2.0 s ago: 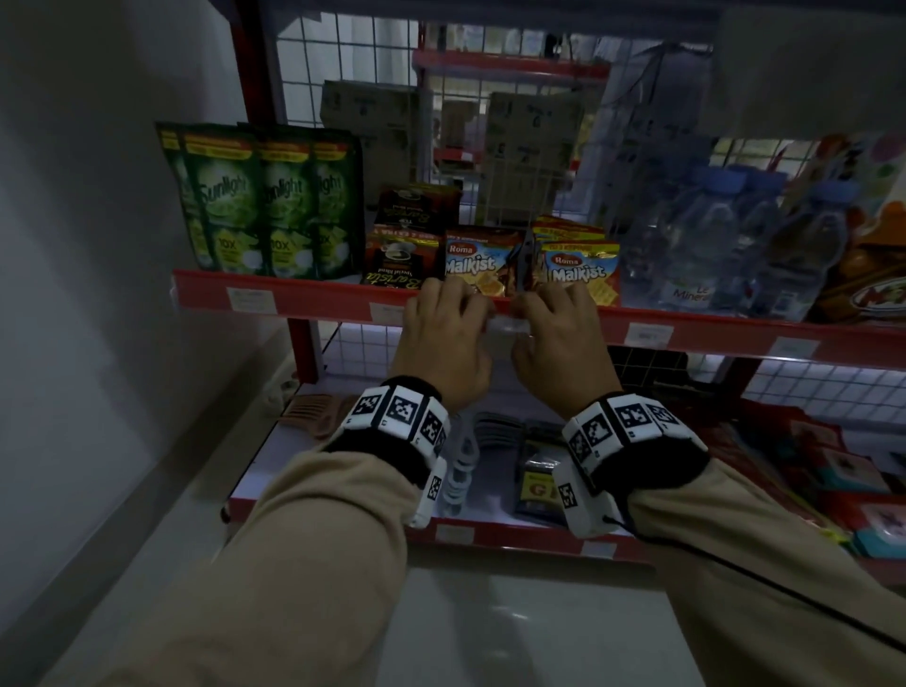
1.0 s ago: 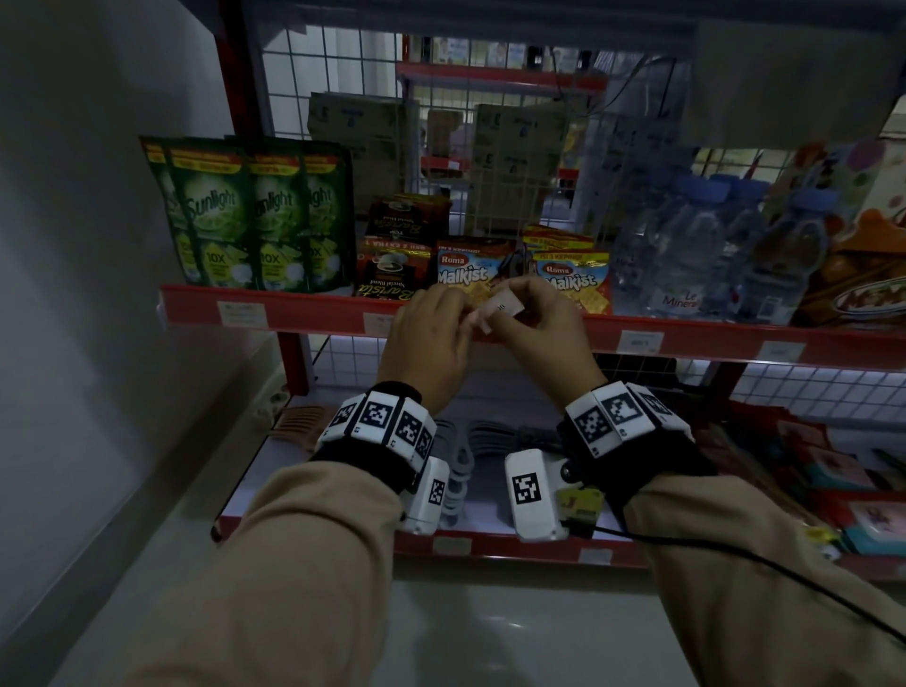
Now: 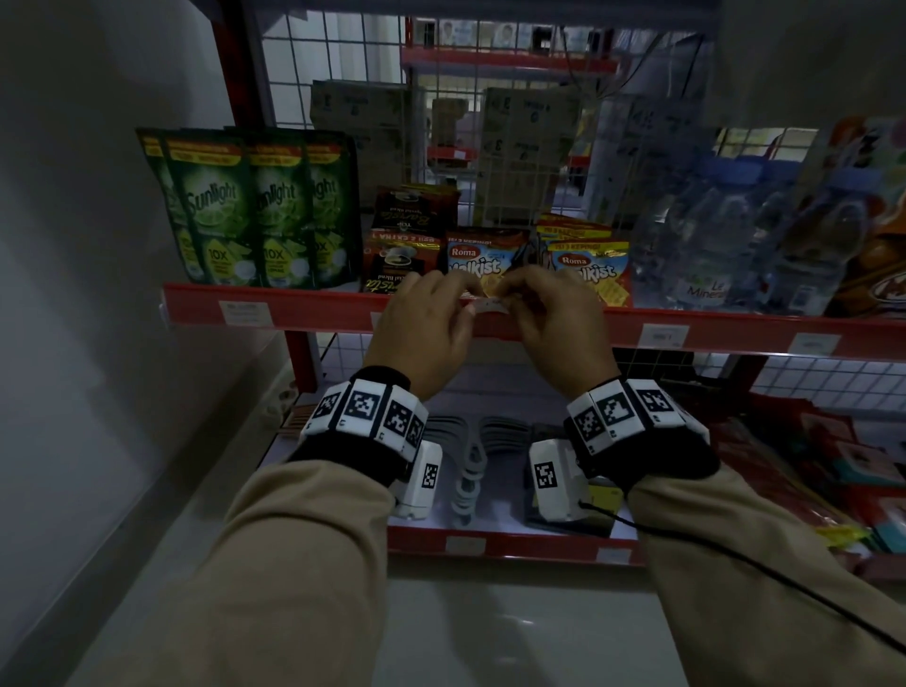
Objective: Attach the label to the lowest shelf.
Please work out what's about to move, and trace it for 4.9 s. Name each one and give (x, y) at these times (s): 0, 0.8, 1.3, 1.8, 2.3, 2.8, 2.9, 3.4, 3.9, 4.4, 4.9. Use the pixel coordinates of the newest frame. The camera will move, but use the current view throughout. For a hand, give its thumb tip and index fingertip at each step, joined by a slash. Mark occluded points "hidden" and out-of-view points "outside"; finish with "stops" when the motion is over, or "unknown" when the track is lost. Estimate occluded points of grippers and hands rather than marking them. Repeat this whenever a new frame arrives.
small white price label: (488, 305) (489, 326) (489, 327) (482, 326) (474, 325) stops
small white price label: (662, 336) (662, 336) (662, 336) (662, 336) (662, 336) (666, 336) (666, 336) (650, 295) (637, 286) (612, 314) (601, 327)
left hand: (468, 308)/(472, 291) (469, 321)/(463, 313) (468, 321)/(464, 306) (513, 333)/(517, 302) (614, 359)/(610, 315) (621, 356)/(613, 321) (621, 356)/(613, 322) (637, 313)/(615, 275) (615, 322)/(604, 302) (600, 321)/(589, 305) (587, 317)/(577, 311)
right hand: (513, 300)/(498, 291) (505, 319)/(502, 314) (512, 324)/(510, 311) (595, 335)/(615, 314) (662, 342)/(666, 322) (660, 340)/(664, 326) (657, 340)/(659, 327) (656, 299)/(665, 280) (666, 292)/(658, 282) (635, 312)/(624, 304) (625, 325)/(622, 314)

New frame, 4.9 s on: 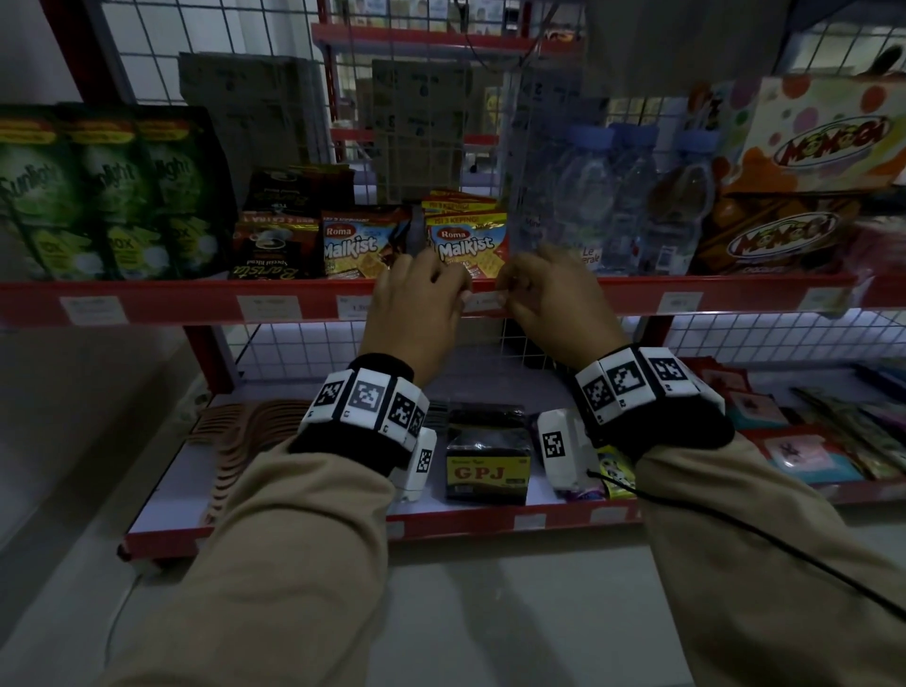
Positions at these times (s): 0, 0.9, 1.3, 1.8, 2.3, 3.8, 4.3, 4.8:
small white price label: (529, 521) (529, 521) (529, 521) (529, 521) (529, 521) hidden hidden (500, 511)
left hand: (462, 290)/(455, 285) (458, 293)/(453, 284) (451, 317)/(457, 281) (492, 466)/(493, 449) (491, 558)/(495, 501) (494, 556)/(495, 521) (499, 542)/(493, 511) (489, 517)/(484, 517)
right hand: (501, 296)/(499, 286) (520, 296)/(510, 285) (529, 305)/(519, 283) (542, 456)/(533, 441) (547, 536)/(534, 515) (536, 542)/(537, 525) (534, 510)/(534, 506) (512, 506)/(512, 492)

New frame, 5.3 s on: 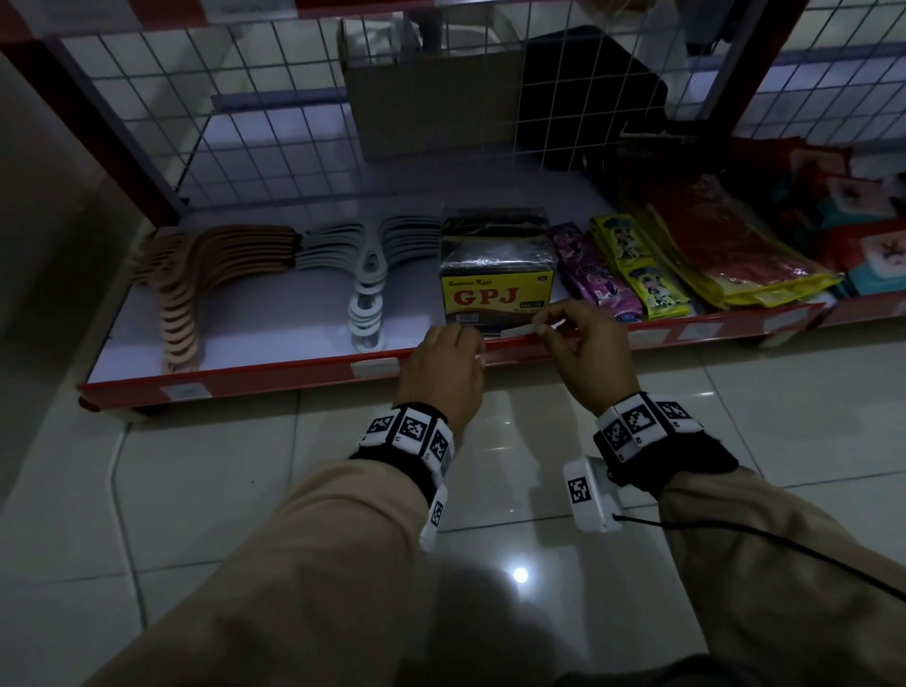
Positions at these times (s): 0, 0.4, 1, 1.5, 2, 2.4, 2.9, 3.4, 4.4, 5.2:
small white price label: (518, 331) (503, 352) (504, 357) (504, 358) (504, 357) (505, 360) (505, 360) (505, 360) hidden hidden
left hand: (479, 355)/(478, 347) (479, 356)/(483, 346) (480, 359)/(479, 353) (471, 366)/(477, 351) (466, 376)/(476, 350) (465, 393)/(479, 355) (511, 319)/(522, 281) (632, 40)/outside outside outside
right hand: (542, 327)/(536, 326) (528, 348)/(523, 340) (531, 356)/(526, 349) (543, 361)/(524, 347) (553, 371)/(536, 351) (555, 375)/(533, 354) (593, 295)/(588, 272) outside outside outside

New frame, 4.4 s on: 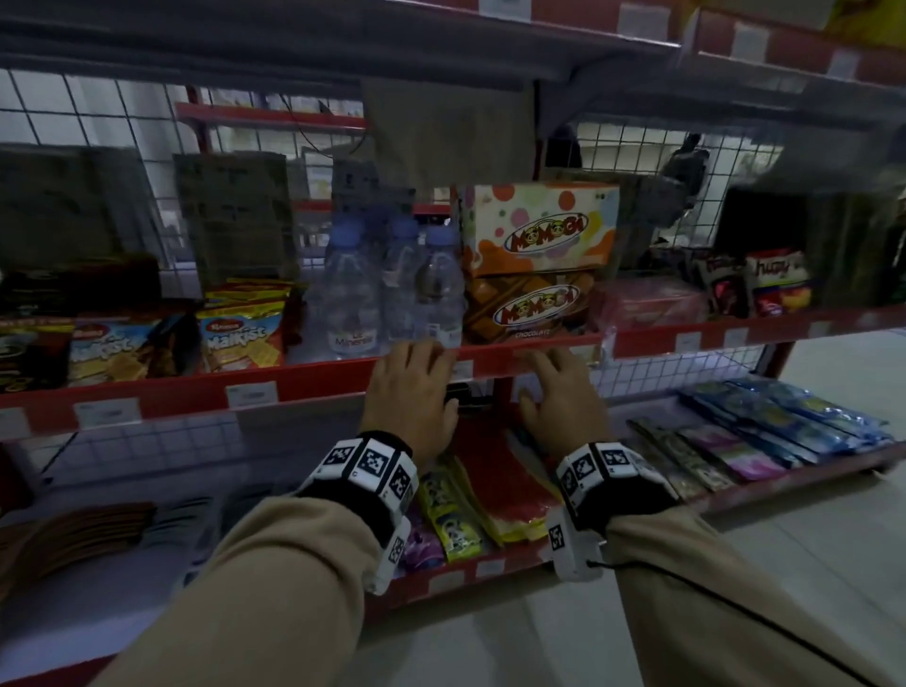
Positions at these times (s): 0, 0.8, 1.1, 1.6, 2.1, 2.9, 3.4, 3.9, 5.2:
small white price label: (462, 370) (462, 370) (462, 370) (462, 370) (462, 370) (466, 346) (434, 348) (412, 351) (411, 379)
left hand: (456, 398)/(450, 353) (460, 377)/(447, 347) (450, 384)/(448, 347) (445, 381)/(433, 354) (443, 379)/(432, 359) (438, 356)/(433, 352) (404, 364)/(400, 360) (401, 374)/(390, 356) (390, 370)/(383, 369)
right hand: (529, 388)/(528, 359) (502, 376)/(511, 351) (488, 358)/(513, 350) (478, 370)/(493, 356) (457, 385)/(462, 361) (459, 352)/(465, 329) (454, 335)/(445, 336) (436, 347)/(422, 340) (433, 376)/(427, 364)

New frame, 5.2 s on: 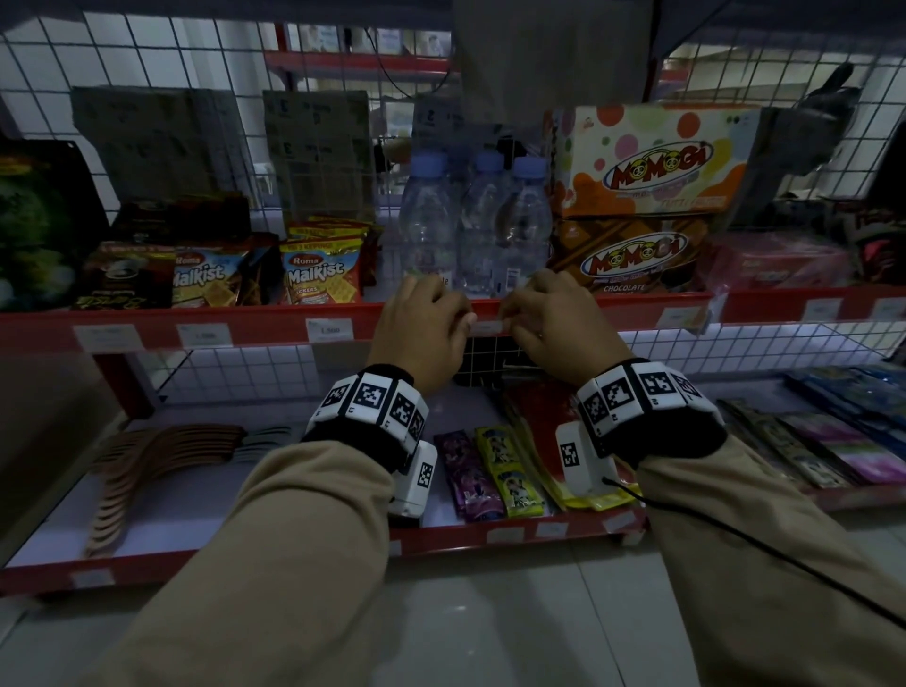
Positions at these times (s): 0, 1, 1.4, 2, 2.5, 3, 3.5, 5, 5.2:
small white price label: (678, 317) (678, 317) (679, 317) (689, 291) (654, 304) (653, 298) (646, 318) stops
left hand: (466, 314)/(458, 313) (579, 350)/(575, 310) (624, 345)/(618, 300) (635, 318)/(621, 305) (640, 304)/(623, 299) (642, 308)/(631, 291) (636, 308)/(629, 302) (616, 347)/(622, 304) (611, 385)/(615, 344)
right hand: (511, 324)/(504, 312) (655, 324)/(654, 299) (686, 319)/(687, 303) (700, 288)/(700, 283) (668, 306)/(664, 294) (675, 295)/(666, 292) (678, 316)/(665, 305) (686, 333)/(679, 296) (683, 363)/(678, 334)

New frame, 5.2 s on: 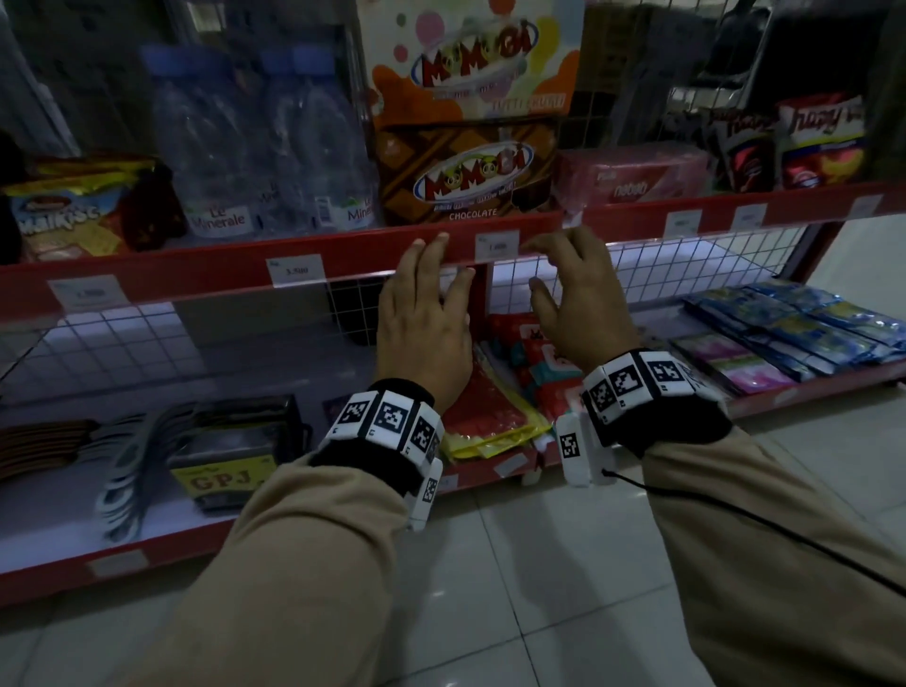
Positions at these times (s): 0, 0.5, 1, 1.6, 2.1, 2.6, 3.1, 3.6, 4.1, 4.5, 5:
small white price label: (511, 465) (511, 465) (511, 465) (511, 465) (511, 465) (511, 465) (515, 468) (492, 466) (495, 467) (505, 458) (506, 469)
left hand: (461, 325)/(463, 279) (470, 497)/(479, 455) (476, 504)/(481, 461) (479, 504)/(484, 457) (482, 497)/(486, 463) (481, 498)/(486, 466) (481, 501)/(486, 469) (485, 474)/(478, 463) (485, 475)/(479, 467) (490, 481)/(486, 458) (492, 482)/(489, 465)
right hand: (537, 293)/(530, 261) (527, 474)/(520, 445) (528, 480)/(536, 442) (533, 476)/(528, 447) (528, 469)/(526, 460) (530, 477)/(524, 463) (522, 477)/(522, 466) (499, 477)/(502, 455) (514, 463)/(510, 457) (528, 456)/(523, 452) (526, 472)/(521, 461)

